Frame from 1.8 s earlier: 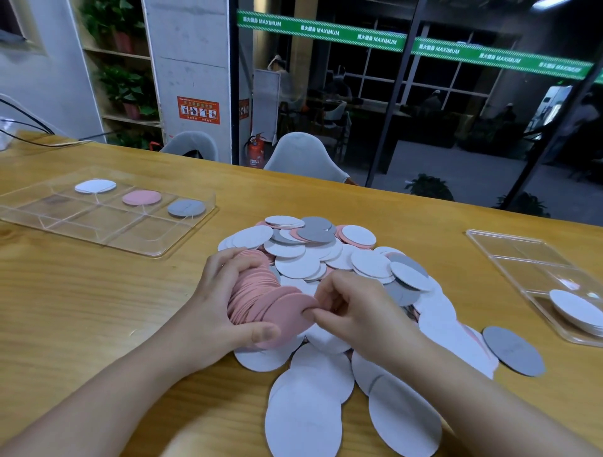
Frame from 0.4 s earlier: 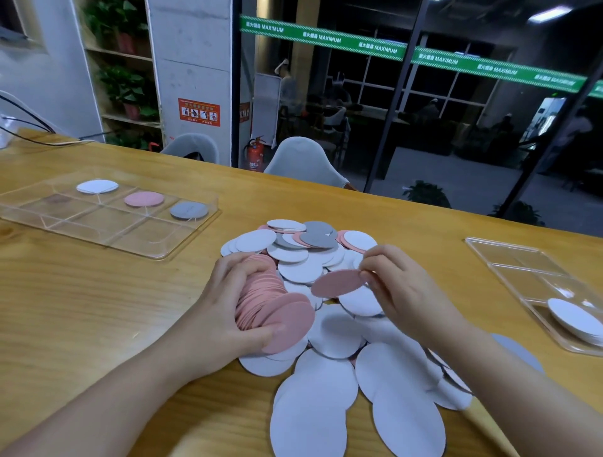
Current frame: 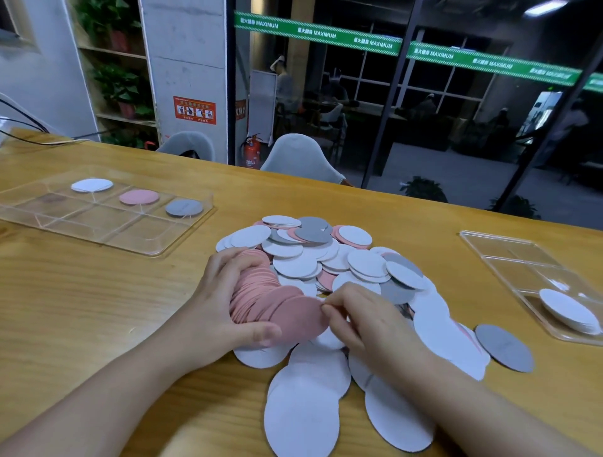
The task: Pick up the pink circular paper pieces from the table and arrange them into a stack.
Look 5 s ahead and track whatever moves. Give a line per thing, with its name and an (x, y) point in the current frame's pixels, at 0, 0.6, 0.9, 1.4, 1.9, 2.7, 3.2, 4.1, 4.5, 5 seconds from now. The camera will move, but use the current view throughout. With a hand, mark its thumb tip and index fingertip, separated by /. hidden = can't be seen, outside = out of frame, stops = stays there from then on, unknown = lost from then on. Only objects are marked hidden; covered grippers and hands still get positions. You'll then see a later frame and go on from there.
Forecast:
stack of pink paper circles: (259, 292) (287, 308) (289, 309) (280, 295) (278, 287) (276, 291) (276, 291) (271, 290) (276, 289) (277, 290)
pink paper circle: (337, 234) (337, 234) (337, 234) (337, 234) (340, 232) (351, 206) (340, 226) (303, 303) hidden hidden
left hand: (281, 341)/(274, 260) (308, 357)/(311, 278) (305, 356)/(311, 276) (299, 334)/(296, 257) (293, 331)/(292, 257) (294, 330)/(291, 255) (295, 331)/(289, 255) stops
right hand: (325, 307)/(326, 311) (301, 332)/(302, 274) (313, 324)/(298, 276) (355, 230)/(348, 221) (337, 242)/(341, 224) (350, 216)/(351, 196) (341, 241)/(339, 206) (303, 299)/(297, 263) (385, 244)/(385, 242) (386, 262)/(394, 254)

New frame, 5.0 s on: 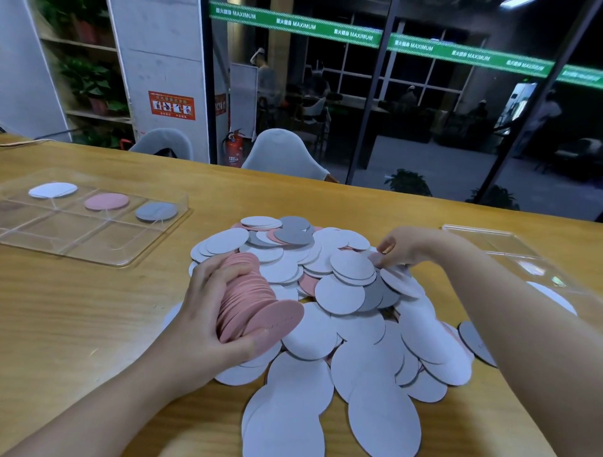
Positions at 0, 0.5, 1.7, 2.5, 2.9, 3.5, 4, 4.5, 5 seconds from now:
stack of pink paper circles: (251, 302) (250, 302) (255, 305) (230, 303) (126, 318) (119, 317) (121, 318) (128, 320) (112, 323)
pink paper circle: hidden (378, 258) (382, 253) (268, 317) hidden hidden hidden hidden hidden
gray paper circle: (386, 261) (396, 264) (427, 288) stops
left hand: (269, 348)/(261, 266) (265, 349)/(260, 267) (267, 351)/(264, 270) (247, 342)/(244, 253) (132, 345)/(141, 259) (132, 356)/(94, 247) (102, 267)/(93, 247) (96, 260)/(103, 253) (106, 366)/(110, 259)
right hand: (369, 261)/(378, 252) (393, 245)/(390, 250) (399, 244)/(404, 247) (248, 323)/(257, 266) (122, 287)/(161, 244) (117, 282)/(147, 244) (123, 281)/(142, 251) (125, 287)/(141, 251) (130, 277)/(148, 251)

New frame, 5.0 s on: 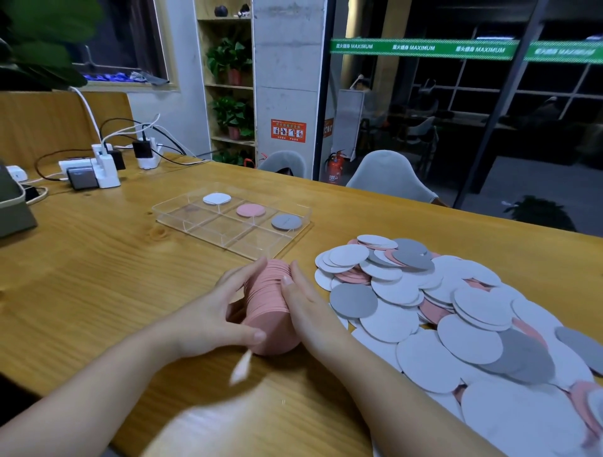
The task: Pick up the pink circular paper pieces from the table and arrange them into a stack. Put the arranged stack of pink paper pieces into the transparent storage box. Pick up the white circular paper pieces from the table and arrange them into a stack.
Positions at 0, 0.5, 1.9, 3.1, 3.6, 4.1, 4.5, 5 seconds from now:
stack of pink paper circles: (270, 307) (253, 276) (248, 190) (248, 185) (244, 194) stops
left hand: (270, 340)/(271, 257) (242, 294)/(252, 238) (234, 172)/(241, 168) (228, 204)/(227, 204) (225, 205)/(229, 202) (228, 205)/(228, 198) (254, 218)/(254, 211) (330, 263)/(330, 250)
right hand: (285, 273)/(293, 254) (258, 251)/(256, 242) (262, 167)/(255, 163) (254, 188)/(265, 158) (243, 193)/(234, 170) (237, 197)/(234, 163) (278, 206)/(285, 170) (388, 262)/(388, 231)

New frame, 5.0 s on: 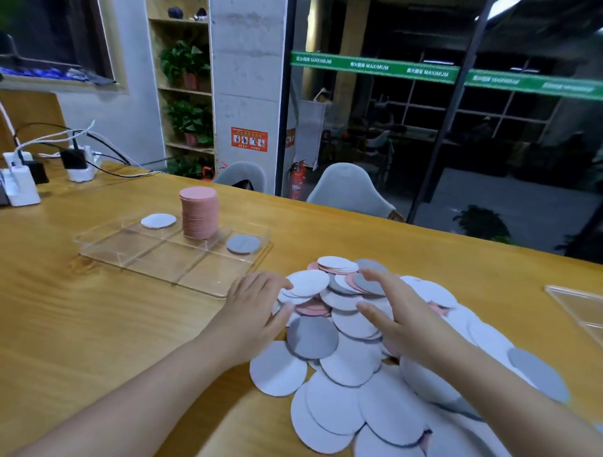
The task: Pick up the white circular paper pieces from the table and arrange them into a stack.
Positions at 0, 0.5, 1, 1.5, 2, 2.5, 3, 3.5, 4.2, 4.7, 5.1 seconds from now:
stack of white paper circles: hidden (395, 406) (410, 403) (390, 355) (413, 377) (394, 347) (386, 337) (396, 355) (372, 336) (381, 347) (395, 360)
white paper circle: (426, 377) (435, 380) (437, 378) (430, 368) (416, 352) hidden hidden hidden hidden hidden hidden
small bunch of white paper circles: hidden (450, 334) (450, 334) (450, 334) (449, 331) (447, 329) (441, 328) (417, 346) hidden hidden hidden
white paper circle: hidden hidden hidden (408, 399) (408, 399) (408, 399) (408, 399) (408, 399) (404, 381) (406, 358) hidden
left hand: (293, 302)/(293, 284) (404, 433)/(401, 363) (418, 405)/(418, 369) (389, 342)/(409, 316) (423, 362)/(438, 323) (386, 336)/(423, 316) (368, 333)/(405, 310) (396, 344)/(423, 314) (362, 324)/(389, 304) (376, 335)/(410, 320) (391, 348)/(418, 323)
right hand: (356, 299)/(355, 263) (435, 444)/(412, 375) (443, 407)/(439, 363) (439, 383)/(448, 397) (432, 347)/(425, 354) (422, 343)/(433, 314) (449, 331)/(441, 327) (412, 347)/(416, 345) (411, 390)/(434, 401) (429, 338)/(416, 349) (420, 344)/(426, 342)

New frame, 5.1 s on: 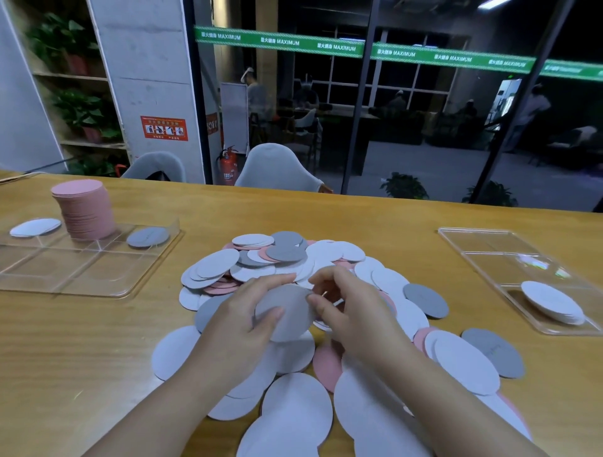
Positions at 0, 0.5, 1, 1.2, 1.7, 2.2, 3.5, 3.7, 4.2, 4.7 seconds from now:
stack of white paper circles: (285, 312) (290, 315) (295, 321) (292, 320) (298, 318) (313, 335) (314, 343) (301, 324) (301, 332) (295, 324)
white paper circle: hidden (354, 352) (347, 352) (340, 343) (318, 327) hidden hidden hidden hidden hidden
small bunch of white paper circles: (388, 435) (388, 435) (388, 435) (388, 435) (388, 435) (392, 446) (327, 331) hidden hidden hidden
small bunch of white paper circles: (277, 438) (277, 438) (277, 438) (277, 438) (277, 438) (277, 438) (277, 438) (277, 438) (292, 452) (319, 328)
left hand: (283, 302)/(299, 273) (285, 306)/(301, 278) (291, 310)/(311, 285) (284, 311)/(302, 289) (312, 312)/(320, 284) (307, 324)/(332, 293) (315, 328)/(337, 295) (301, 311)/(319, 281) (295, 316)/(317, 293) (309, 314)/(319, 303)
right hand: (309, 292)/(308, 288) (351, 329)/(357, 327) (343, 372)/(344, 340) (347, 340)/(348, 349) (339, 314)/(342, 324) (367, 444)/(341, 373) (338, 340)/(346, 321) (293, 421)/(303, 383) outside/(279, 414) (327, 327)/(340, 324)

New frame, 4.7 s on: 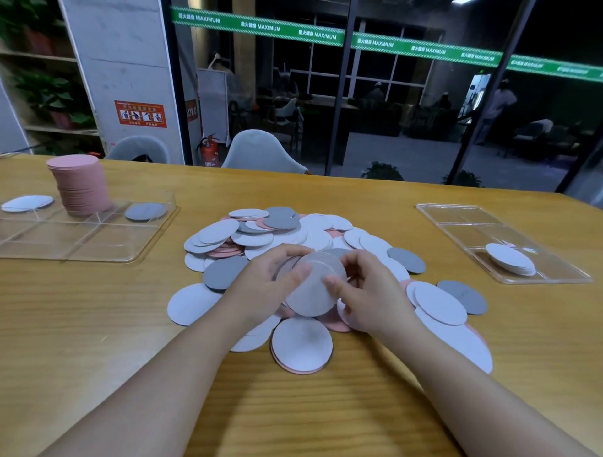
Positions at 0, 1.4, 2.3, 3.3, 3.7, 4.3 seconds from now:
stack of white paper circles: (297, 271) (296, 280) (316, 292) (312, 286) (327, 288) (316, 283)
white paper circle: (301, 344) (318, 330) hidden hidden hidden hidden
white paper circle: hidden hidden (360, 310) (341, 297) hidden hidden
white paper circle: hidden hidden hidden (356, 322) (356, 322) (371, 306)
left hand: (309, 262)/(317, 253) (291, 267)/(311, 253) (316, 284)/(334, 262) (324, 268)/(335, 261) (328, 285)/(346, 252) (309, 279)/(330, 256)
right hand: (323, 274)/(335, 270) (317, 303)/(324, 303) (357, 331)/(358, 289) (357, 287)/(364, 286) (350, 312)/(355, 281) (362, 302)/(372, 284)

